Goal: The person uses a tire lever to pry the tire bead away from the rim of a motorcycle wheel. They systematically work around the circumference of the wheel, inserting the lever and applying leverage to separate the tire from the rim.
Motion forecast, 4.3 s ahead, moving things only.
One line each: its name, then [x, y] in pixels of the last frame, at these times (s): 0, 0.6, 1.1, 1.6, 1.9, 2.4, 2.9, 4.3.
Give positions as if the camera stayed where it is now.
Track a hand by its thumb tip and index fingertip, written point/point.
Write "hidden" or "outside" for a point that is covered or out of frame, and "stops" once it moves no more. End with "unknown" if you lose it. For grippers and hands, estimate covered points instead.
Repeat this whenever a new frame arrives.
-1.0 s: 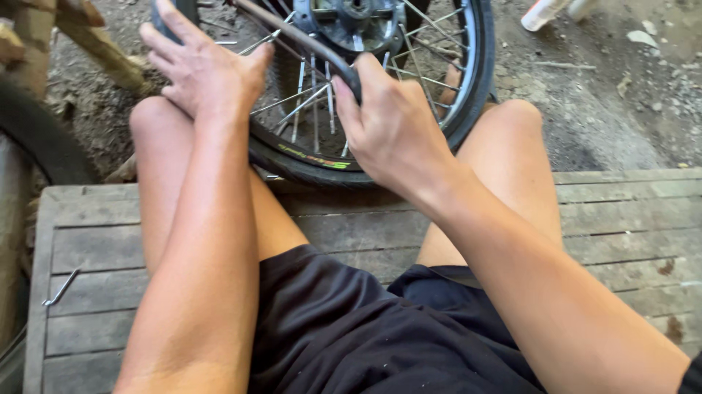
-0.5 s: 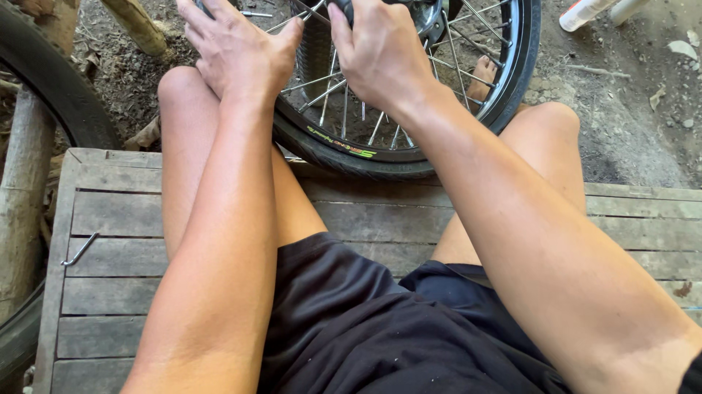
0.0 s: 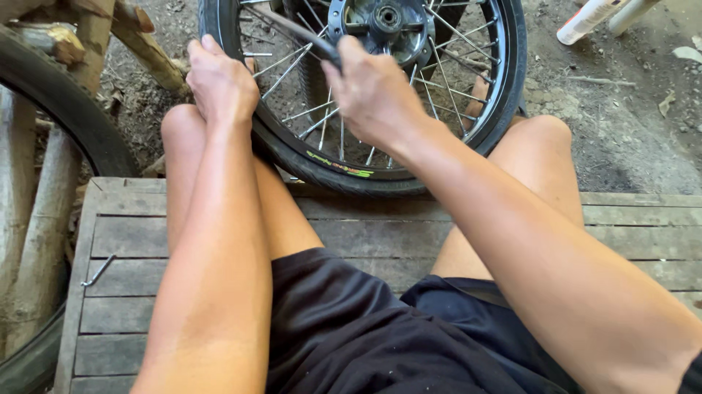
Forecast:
long metal tool with black handle: [309, 39] [410, 109] [311, 41] [343, 70] [295, 23] [375, 94] [328, 57] [286, 16]
left hand: [204, 32]/[212, 48] [203, 24]/[220, 36] [204, 29]/[212, 44] [198, 31]/[211, 41] [198, 33]/[206, 39] [198, 30]/[208, 43] [199, 33]/[205, 41] [193, 39]/[194, 43]
right hand: [324, 64]/[342, 66] [442, 169]/[458, 167] [328, 72]/[351, 71] [376, 122]/[392, 123] [313, 51]/[333, 53] [415, 151]/[427, 155] [351, 94]/[365, 98] [290, 36]/[309, 43]

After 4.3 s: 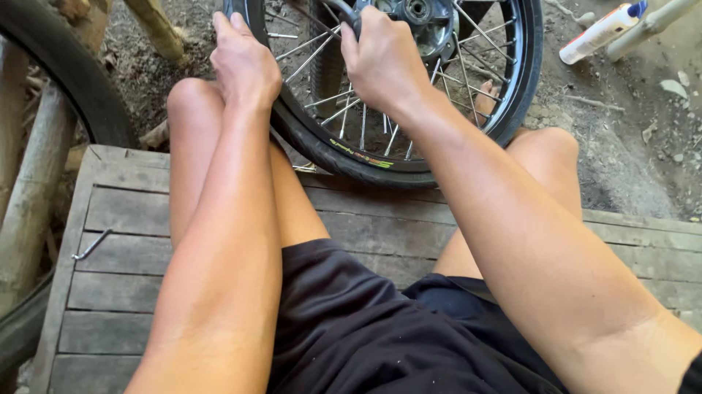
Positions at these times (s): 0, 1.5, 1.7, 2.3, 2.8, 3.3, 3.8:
long metal tool with black handle: [338, 7] [355, 25] [350, 21] [352, 13] [428, 96] [348, 34] [370, 29]
left hand: [233, 18]/[230, 22] [246, 20]/[232, 20] [242, 20]/[237, 24] [243, 16]/[230, 17] [249, 14]/[247, 25] [253, 24]/[250, 33] [251, 25]/[241, 30]
right hand: [340, 27]/[356, 36] [376, 58]/[388, 66] [358, 46]/[376, 52] [363, 41]/[377, 54] [459, 151]/[473, 164] [353, 58]/[372, 62] [391, 71]/[404, 79]

